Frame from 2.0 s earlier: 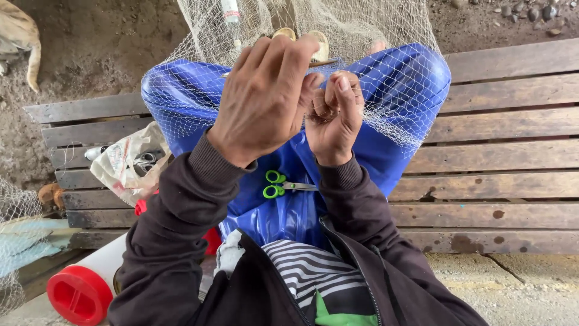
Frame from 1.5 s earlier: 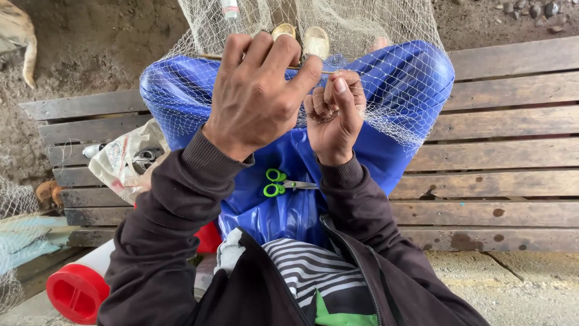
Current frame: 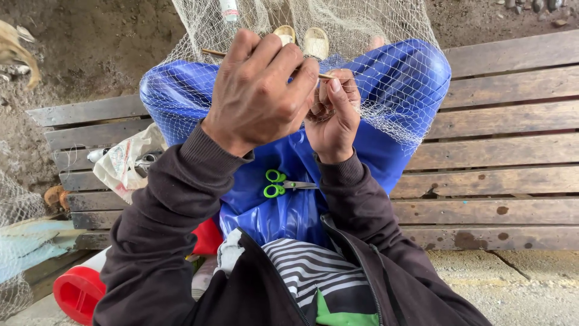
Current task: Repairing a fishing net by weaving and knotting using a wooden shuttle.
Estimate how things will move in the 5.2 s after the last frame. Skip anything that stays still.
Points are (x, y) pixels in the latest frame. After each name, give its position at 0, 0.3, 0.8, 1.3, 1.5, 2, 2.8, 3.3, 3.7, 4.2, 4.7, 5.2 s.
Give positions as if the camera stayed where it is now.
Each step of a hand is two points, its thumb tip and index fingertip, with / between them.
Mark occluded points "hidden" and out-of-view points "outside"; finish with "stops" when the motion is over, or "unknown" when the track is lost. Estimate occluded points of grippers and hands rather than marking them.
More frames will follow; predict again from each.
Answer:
wooden netting shuttle: (268, 64) (266, 66) (268, 65) (304, 73) (347, 116) (257, 133) (276, 87) (264, 87) (266, 87) (307, 138) (265, 78) (263, 63)
left hand: (311, 64)/(301, 69) (300, 58)/(295, 71) (308, 66)/(301, 66) (346, 78)/(336, 84) (392, 166)/(387, 169) (296, 124)/(302, 112) (305, 66)/(331, 55) (290, 65)/(315, 58) (287, 64)/(311, 56) (353, 147)/(359, 112) (294, 71)/(307, 70) (303, 63)/(297, 77)
right hand: (332, 83)/(330, 85) (332, 83)/(329, 87) (332, 84)/(329, 87) (327, 89)/(318, 75) (321, 85)/(330, 80) (326, 81)/(323, 84) (330, 86)/(324, 85) (329, 85)/(324, 86) (331, 85)/(326, 87) (326, 90)/(329, 85) (343, 83)/(330, 87) (349, 86)/(332, 87)

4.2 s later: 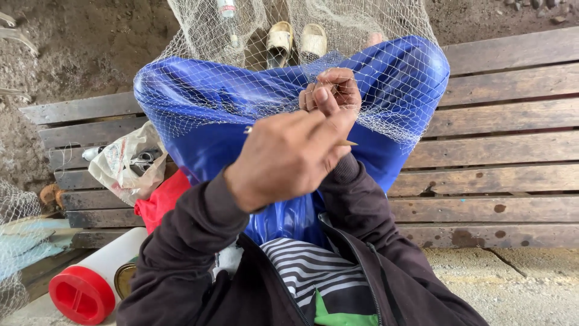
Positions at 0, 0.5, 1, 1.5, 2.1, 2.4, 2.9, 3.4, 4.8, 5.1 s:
wooden netting shuttle: (301, 137) (258, 75) (256, 59) (282, 70) (215, 133) (249, 136) (261, 113) (276, 125) (260, 62) (263, 61)
left hand: (348, 146)/(354, 110) (287, 68)/(301, 67) (296, 59)/(291, 75) (321, 83)/(337, 74) (314, 112)/(305, 84) (289, 143)/(284, 144) (289, 105)/(310, 114) (312, 109)/(341, 115) (292, 58)/(295, 70) (296, 59)/(304, 68)
right hand: (321, 87)/(325, 82) (338, 80)/(325, 84) (344, 83)/(327, 85) (340, 82)/(331, 88) (325, 86)/(327, 77) (320, 85)/(322, 82) (324, 85)/(326, 86) (327, 88)/(325, 89) (336, 77)/(330, 87) (334, 79)/(329, 86)

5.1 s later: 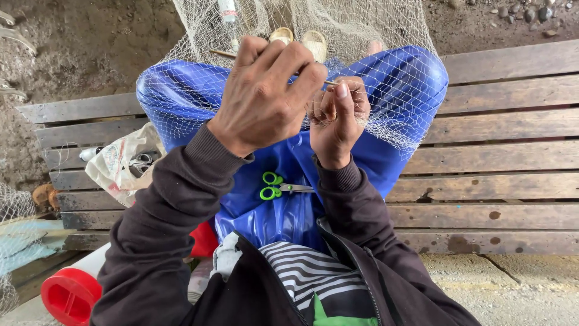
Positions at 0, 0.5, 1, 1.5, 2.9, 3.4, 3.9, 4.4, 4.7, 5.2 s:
wooden netting shuttle: (274, 68) (344, 119) (249, 115) (161, 127) (253, 110) (274, 89) (292, 93) (324, 204) (257, 191) (296, 161)
left hand: (306, 68)/(313, 76) (373, 145)/(378, 154) (293, 107)/(304, 97) (219, 106)/(226, 132) (299, 107)/(305, 97) (304, 77)/(310, 82) (343, 98)/(344, 80) (362, 241)/(377, 261) (286, 197)/(303, 187) (311, 142)/(322, 134)
right hand: (340, 87)/(335, 94) (337, 83)/(334, 92) (339, 82)/(330, 89) (336, 86)/(327, 90) (350, 86)/(336, 89) (354, 86)/(340, 90) (344, 90)/(337, 89) (339, 90)/(331, 92) (335, 87)/(329, 82) (338, 86)/(332, 80)

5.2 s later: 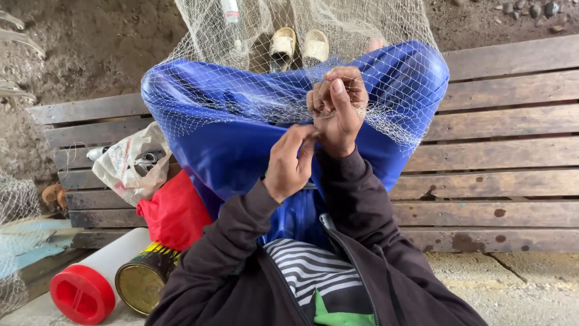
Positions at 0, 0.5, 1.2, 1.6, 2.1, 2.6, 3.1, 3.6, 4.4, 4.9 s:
wooden netting shuttle: (297, 156) (292, 194) (270, 221) (260, 229) (223, 130) (284, 146) (247, 98) (200, 83) (258, 36) (281, 42)
white mesh fishing net: (308, 66) (310, 66) (305, 68) (306, 68) (296, 63) (284, 56) (283, 52) (288, 41) (293, 42) (295, 40)
left hand: (311, 137)/(322, 129) (310, 180)/(300, 143) (308, 209)/(291, 230) (309, 214)/(289, 232) (241, 114)/(255, 98) (262, 125)/(288, 119) (261, 100)/(274, 99) (215, 91)/(232, 92) (272, 38)/(282, 21) (285, 40)/(292, 35)
right hand: (338, 81)/(331, 75) (331, 87)/(330, 78) (325, 90)/(324, 89) (324, 90)/(325, 89) (334, 75)/(334, 47) (322, 102)/(320, 59) (324, 86)/(317, 53) (340, 29)/(334, 4) (325, 37)/(320, 43) (333, 42)/(322, 47)

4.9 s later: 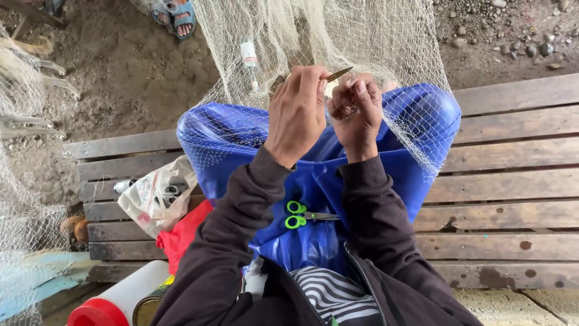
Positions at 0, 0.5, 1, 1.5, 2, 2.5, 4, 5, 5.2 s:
wooden netting shuttle: (317, 83) (351, 79) (273, 131) (297, 150) (296, 141) (309, 102) (362, 145) (317, 85) (310, 77)
white mesh fishing net: (326, 81) (325, 83) (322, 85) (314, 90) (318, 81) (323, 84) (319, 91) (333, 89) (332, 89)
left hand: (321, 82)/(326, 78) (370, 82)/(373, 70) (289, 130)/(292, 107) (314, 149)/(316, 128) (307, 143)/(318, 119) (320, 102)/(319, 99) (396, 157)/(412, 170) (340, 83)/(341, 84) (326, 69)/(330, 74)
right hand: (360, 82)/(350, 86) (355, 84)/(349, 87) (358, 91)/(343, 88) (346, 92)/(341, 92) (347, 88)/(344, 91) (351, 92)/(347, 94) stops

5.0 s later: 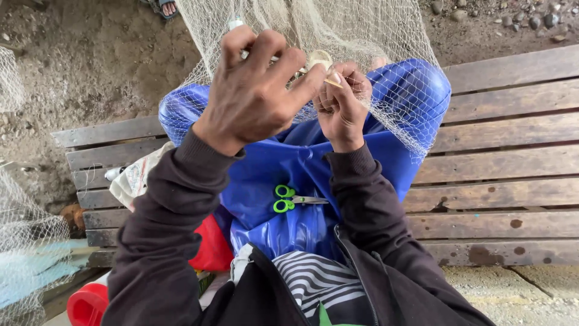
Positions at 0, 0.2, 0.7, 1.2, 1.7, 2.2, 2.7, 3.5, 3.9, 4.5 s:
wooden netting shuttle: (289, 68) (282, 59) (276, 58) (274, 56) (313, 103) (249, 144) (294, 178) (306, 177) (307, 173) (235, 136)
white mesh fishing net: (314, 71) (313, 71) (309, 73) (306, 74) (305, 72) (304, 67) (303, 73) (302, 78) (303, 85) (302, 85)
left hand: (314, 65)/(316, 66) (297, 50)/(304, 55) (288, 47)/(292, 55) (284, 52)/(288, 60) (326, 135)/(339, 96) (257, 139)/(269, 109) (305, 162)/(322, 147) (317, 163)/(333, 143) (324, 165)/(331, 139) (254, 166)/(275, 144)
right hand: (331, 74)/(332, 79) (332, 74)/(334, 78) (332, 75)/(331, 78) (331, 76)/(331, 80) (333, 75)/(331, 82) (326, 78)/(324, 79) (326, 103)/(321, 103) (331, 102)/(325, 102) (321, 107)/(330, 98) (337, 88)/(335, 86)

